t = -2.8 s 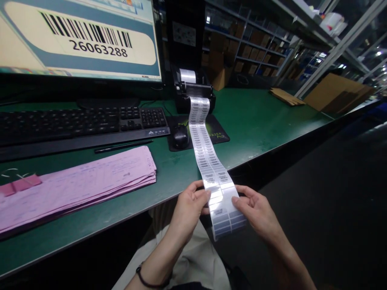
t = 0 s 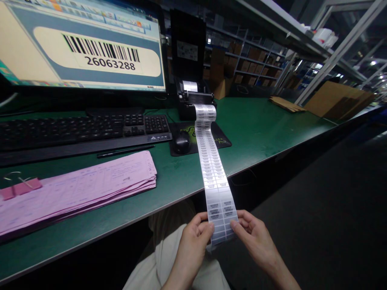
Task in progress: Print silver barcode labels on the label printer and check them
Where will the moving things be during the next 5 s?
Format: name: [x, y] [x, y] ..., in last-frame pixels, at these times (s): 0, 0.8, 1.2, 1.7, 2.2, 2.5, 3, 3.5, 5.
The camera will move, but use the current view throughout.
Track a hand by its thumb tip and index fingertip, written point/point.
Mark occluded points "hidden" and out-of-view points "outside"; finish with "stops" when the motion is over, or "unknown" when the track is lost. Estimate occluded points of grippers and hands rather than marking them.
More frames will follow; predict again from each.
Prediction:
long silver barcode label strip: [212, 165] [215, 170] [216, 172] [216, 172] [217, 172] [217, 171] [218, 171] [218, 164] [216, 159]
left hand: [219, 221]/[215, 217] [226, 234]/[224, 231] [226, 236]/[227, 231] [228, 240]/[228, 234] [228, 241]/[228, 236] [228, 240]/[226, 231] [229, 242]/[228, 234] [247, 223]/[255, 219] [256, 209]/[254, 218]
right hand: [231, 220]/[226, 217] [239, 225]/[231, 221] [243, 229]/[235, 222] [244, 231]/[239, 225] [245, 234]/[239, 226] [246, 236]/[240, 226] [250, 233]/[242, 228] [253, 236]/[247, 241] [258, 226]/[258, 229]

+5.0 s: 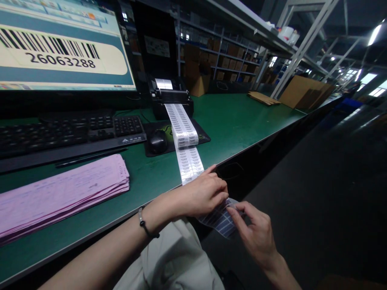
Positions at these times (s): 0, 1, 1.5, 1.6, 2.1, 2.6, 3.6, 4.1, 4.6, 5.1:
long silver barcode label strip: [188, 155] [186, 154] [186, 153] [187, 153] [189, 165] [194, 173] hidden hidden [202, 190] [198, 177]
short silver label strip piece: [223, 219] [227, 258] [247, 132] [241, 131] [238, 135] stops
left hand: [227, 196]/[225, 205] [222, 197]/[219, 203] [220, 224]/[219, 229] [221, 226]/[220, 231] [234, 239]/[230, 239] [210, 251]/[219, 242] unknown
right hand: [231, 211]/[231, 214] [253, 235]/[250, 243] [266, 123]/[263, 124] [261, 125]/[258, 127] [220, 204]/[212, 214] [219, 215]/[218, 223] unknown

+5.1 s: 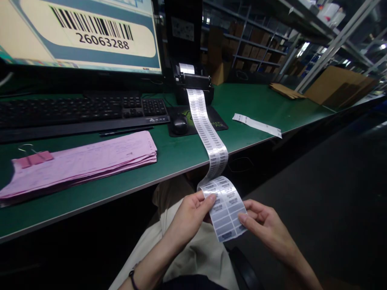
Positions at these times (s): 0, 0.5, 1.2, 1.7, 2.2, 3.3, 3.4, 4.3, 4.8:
long silver barcode label strip: [218, 157] [211, 154] [205, 153] [206, 154] [209, 154] hidden hidden [142, 129] [142, 129]
black pen: [126, 131] [126, 131] [126, 131] [126, 131] [126, 131] [126, 131] [126, 131] [126, 131] [123, 122]
left hand: [220, 196]/[224, 200] [206, 192]/[213, 194] [194, 190]/[202, 192] [192, 188]/[201, 191] [199, 193]/[206, 191] unknown
right hand: [238, 215]/[231, 211] [225, 213]/[222, 214] [213, 214]/[210, 212] [214, 210]/[212, 207] [219, 205]/[214, 202] unknown

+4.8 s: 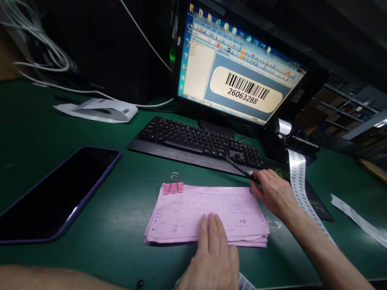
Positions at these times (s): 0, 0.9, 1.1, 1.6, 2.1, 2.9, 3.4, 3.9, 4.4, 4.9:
black pen: [243, 170] [261, 211] [260, 213] [261, 214] [262, 214] [263, 214] [264, 214] [265, 212] [265, 213] [265, 210]
left hand: [234, 256]/[226, 247] [232, 254]/[231, 250] [230, 257]/[230, 254] stops
right hand: [253, 183]/[254, 181] [232, 212]/[229, 215] [231, 213]/[229, 217] [230, 216]/[230, 220] [232, 215]/[231, 219] [233, 214]/[232, 220] [235, 213]/[232, 218] [235, 212]/[232, 216] [236, 212]/[234, 217] [236, 211]/[236, 217]

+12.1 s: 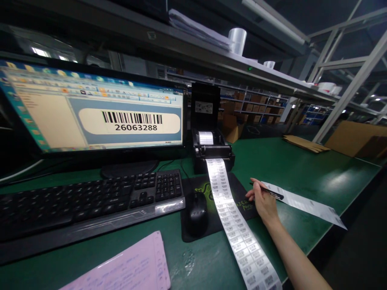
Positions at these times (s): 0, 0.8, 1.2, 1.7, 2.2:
black pen: [267, 190] [222, 242] [125, 283] [135, 285] outside
right hand: [256, 183]/[251, 179] [189, 236]/[190, 230] outside outside outside

